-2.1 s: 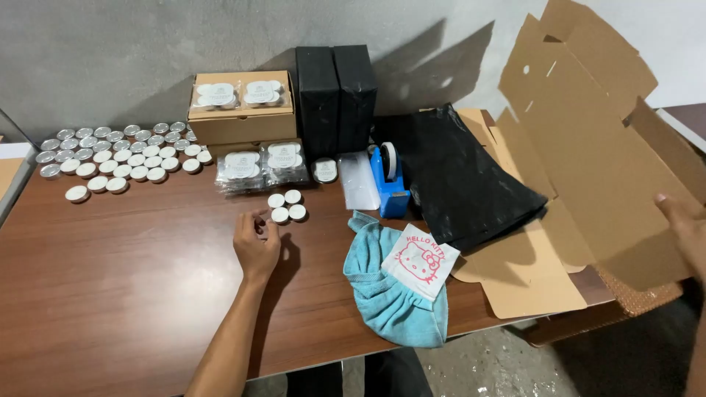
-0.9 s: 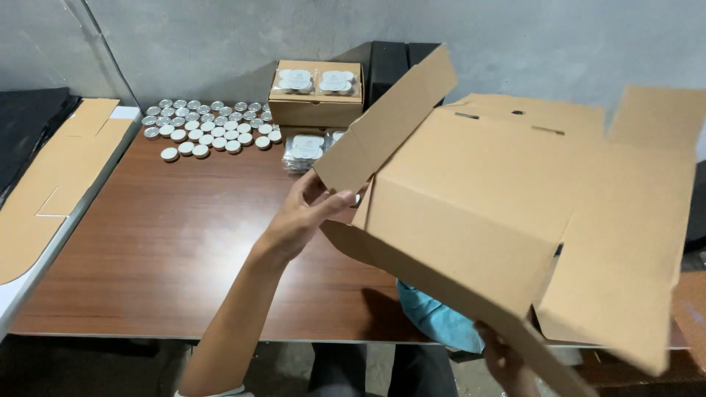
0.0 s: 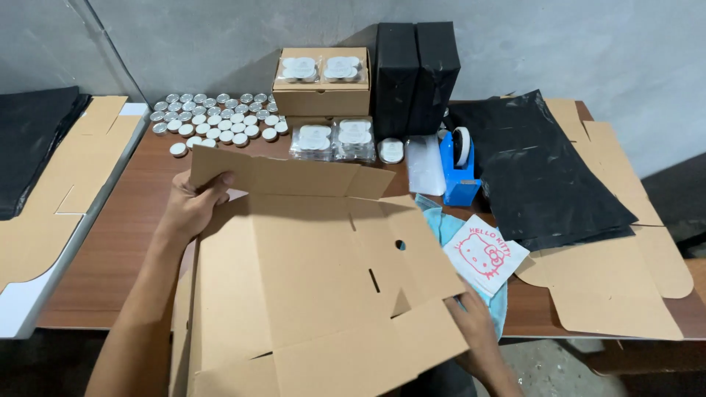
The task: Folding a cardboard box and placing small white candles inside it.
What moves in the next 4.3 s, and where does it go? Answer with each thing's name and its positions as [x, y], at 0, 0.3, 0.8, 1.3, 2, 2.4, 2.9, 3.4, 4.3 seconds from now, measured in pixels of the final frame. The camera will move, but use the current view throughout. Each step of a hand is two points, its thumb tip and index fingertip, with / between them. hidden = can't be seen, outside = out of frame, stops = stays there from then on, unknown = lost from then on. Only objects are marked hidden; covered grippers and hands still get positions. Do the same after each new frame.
brown folding cardboard box: [309, 270] [308, 275] [307, 276] [294, 267] [302, 263] [305, 260] [307, 261] [306, 262] [295, 261]
left hand: [230, 179]/[209, 194] [243, 191]/[229, 205] [267, 215]/[264, 214] [266, 215]/[284, 192] [321, 206]/[320, 191] [345, 188]/[364, 180] [345, 192]/[363, 193] [347, 193]/[363, 195] [332, 184]/[338, 186]
right hand: [437, 321]/[437, 293] [431, 308]/[433, 291] [385, 382]/[369, 320] [375, 325]/[372, 307] [359, 317]/[372, 304] [362, 309]/[374, 281] [368, 303]/[380, 277] [374, 303]/[381, 280] [360, 299]/[359, 283]

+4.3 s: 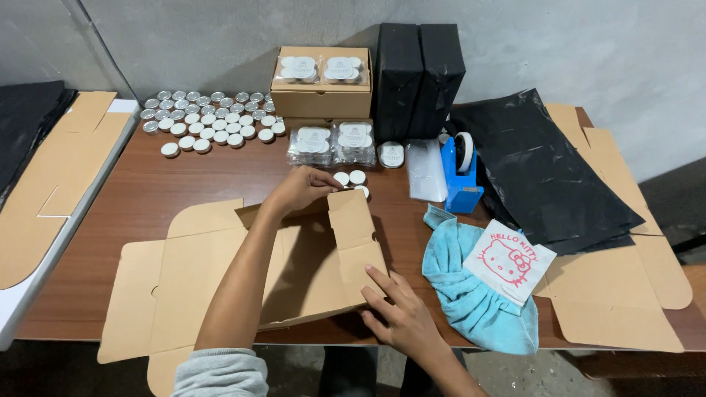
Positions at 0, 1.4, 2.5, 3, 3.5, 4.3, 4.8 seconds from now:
brown folding cardboard box: [296, 268] [307, 265] stops
white tealight candle: [357, 176] [357, 176] [357, 176] [357, 176] [357, 176] [358, 178] [373, 183]
left hand: [335, 188]/[341, 190] [303, 212]/[308, 208] [306, 213]/[308, 208] [309, 215]/[309, 211] [307, 222]/[309, 220] [304, 221]/[306, 217] [302, 221]/[306, 215]
right hand: [364, 308]/[363, 292] [381, 288]/[393, 258] [392, 329]/[410, 309] [385, 289]/[387, 260] [380, 200]/[381, 199] [364, 204]/[360, 184] [372, 193]/[371, 185]

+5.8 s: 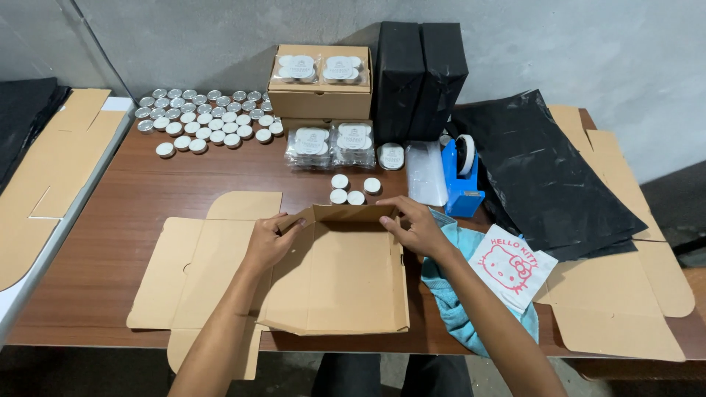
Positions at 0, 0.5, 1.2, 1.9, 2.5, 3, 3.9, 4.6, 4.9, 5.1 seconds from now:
brown folding cardboard box: [309, 271] [289, 273] [221, 263] [189, 237] stops
white tealight candle: [372, 185] [372, 185] [372, 185] [372, 185] [372, 185] [372, 185] [370, 185] [397, 193] [400, 211] [391, 218]
small clear plastic bag: hidden hidden hidden [426, 173] [427, 182] [393, 213] [359, 202] [362, 201] [371, 215] [369, 221]
left hand: [304, 226]/[306, 222] [284, 217]/[284, 202] [272, 326]/[249, 298] [217, 301]/[200, 284] [351, 291]/[358, 276] [358, 211]/[367, 214] [344, 210]/[345, 203] [346, 212]/[346, 207] [354, 223]/[361, 215] [357, 224]/[366, 214]
right hand: [380, 219]/[376, 205] [368, 222]/[365, 212] [301, 212]/[308, 195] [428, 201]/[430, 211] [440, 214]/[441, 210] [419, 205]/[419, 215] [382, 196]/[385, 181] [399, 206]/[394, 184] [401, 220]/[388, 200] [400, 229]/[385, 207]

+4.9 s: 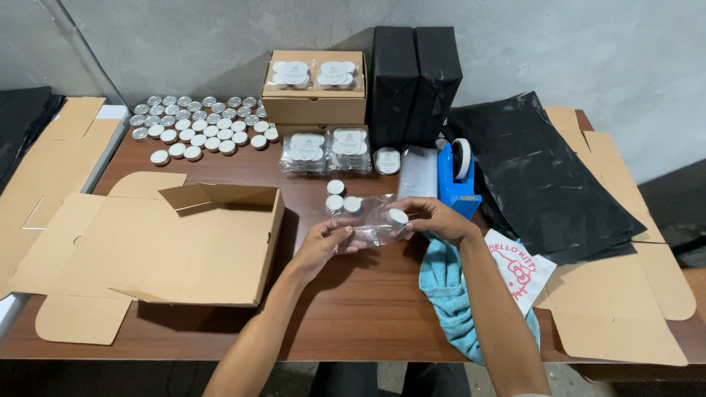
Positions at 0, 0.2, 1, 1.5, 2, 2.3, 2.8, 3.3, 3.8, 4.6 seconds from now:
white tealight candle: [397, 217] [389, 224] [340, 224] [344, 226] [348, 233] [357, 244] [353, 243] [320, 224] [335, 233] [347, 243]
white tealight candle: [352, 204] [352, 204] [353, 203] [407, 191] [398, 214] [377, 222] [349, 218] [305, 208] [327, 212] [342, 222]
white tealight candle: [334, 203] [334, 203] [334, 203] [334, 203] [334, 203] [334, 203] [334, 203] [332, 204] [377, 198] [365, 236]
small clear plastic bag: [368, 222] [367, 228] [346, 202] [360, 207] [369, 216] [372, 229] [370, 224] [322, 200] [347, 206] [363, 223]
left hand: [352, 230]/[359, 221] [355, 231]/[364, 220] [331, 212]/[338, 203] [337, 214]/[343, 205] [347, 222]/[352, 213] [355, 232]/[362, 220] [357, 230]/[360, 220] [309, 204]/[315, 208] [335, 210]/[337, 212] [351, 222]/[352, 220]
right hand: [399, 226]/[385, 206] [398, 235]/[383, 213] [353, 218]/[357, 198] [405, 204]/[402, 179] [404, 227]/[395, 207] [383, 233]/[371, 206] [377, 226]/[372, 221] [336, 218]/[324, 193] [373, 212]/[375, 183] [384, 223]/[371, 195]

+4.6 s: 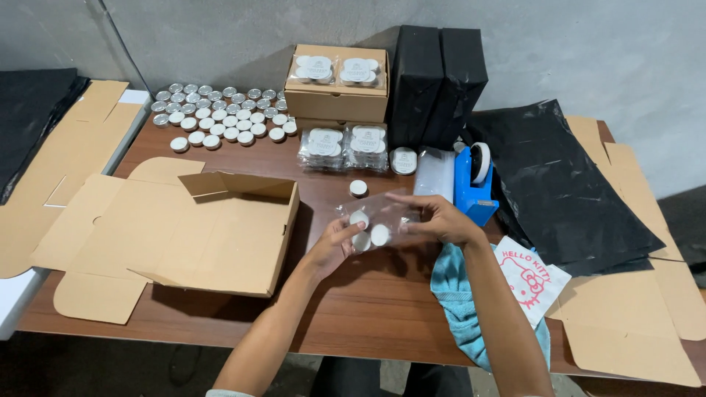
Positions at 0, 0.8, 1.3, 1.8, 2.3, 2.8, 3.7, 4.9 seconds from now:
white tealight candle: [361, 240] [348, 226] [357, 237] [362, 239] [374, 251] [374, 248] [376, 250] [377, 254]
white tealight candle: [359, 219] [339, 206] [352, 216] [352, 220] [379, 234] [376, 232] [380, 234] [379, 239]
white tealight candle: [379, 235] [363, 215] [376, 229] [377, 229] [394, 256] [393, 247] [397, 250] [398, 255]
white tealight candle: [357, 189] [399, 165] [397, 204] [366, 209] [399, 240] [396, 231] [400, 234] [401, 240]
small clear plastic bag: [378, 222] [361, 201] [375, 214] [376, 212] [386, 232] [385, 227] [388, 230] [389, 236]
round white paper label: hidden hidden hidden hidden [404, 160] [404, 159] [434, 165] [397, 218]
left hand: [366, 220]/[367, 218] [352, 207]/[350, 203] [366, 218]/[362, 211] [367, 217]/[366, 215] [378, 233]/[382, 219] [377, 230]/[382, 214] [380, 232]/[386, 216] [385, 234]/[391, 220]
right hand: [400, 223]/[389, 194] [398, 185]/[400, 163] [403, 216]/[392, 192] [411, 203]/[402, 180] [401, 218]/[397, 210] [406, 177]/[406, 164] [420, 176]/[426, 143] [397, 207]/[400, 212]

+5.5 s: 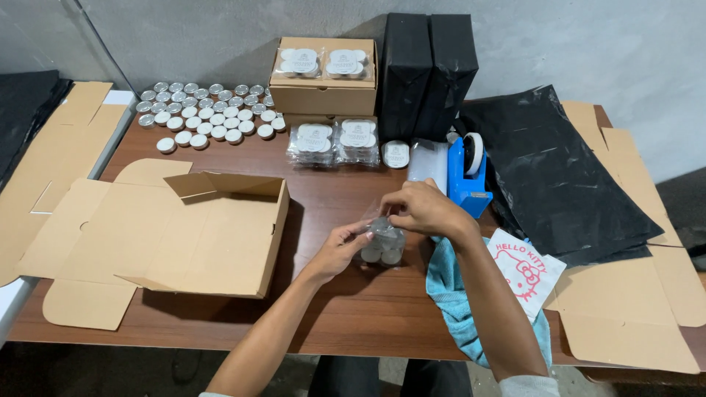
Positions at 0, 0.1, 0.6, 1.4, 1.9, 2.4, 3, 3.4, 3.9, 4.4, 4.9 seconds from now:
small clear plastic bag: [382, 238] [382, 240] [379, 239] [380, 240] [379, 230] [382, 228] [385, 222] [385, 213] [387, 211] [386, 214] [388, 223]
left hand: [377, 232]/[383, 218] [377, 232]/[384, 219] [373, 232]/[381, 221] [372, 233]/[380, 218] [362, 222]/[374, 219] [370, 222]/[378, 211] [372, 223]/[375, 212] [365, 220]/[364, 210] [366, 222]/[366, 224] [366, 220]/[365, 229] [374, 231]/[364, 212]
right hand: [388, 222]/[385, 219] [391, 224]/[387, 224] [387, 228]/[382, 224] [387, 230]/[375, 218] [401, 173]/[404, 167] [398, 211]/[394, 210] [402, 209]/[397, 203] [405, 207]/[402, 202] [410, 206]/[410, 212] [411, 213]/[398, 212] [395, 230]/[397, 219]

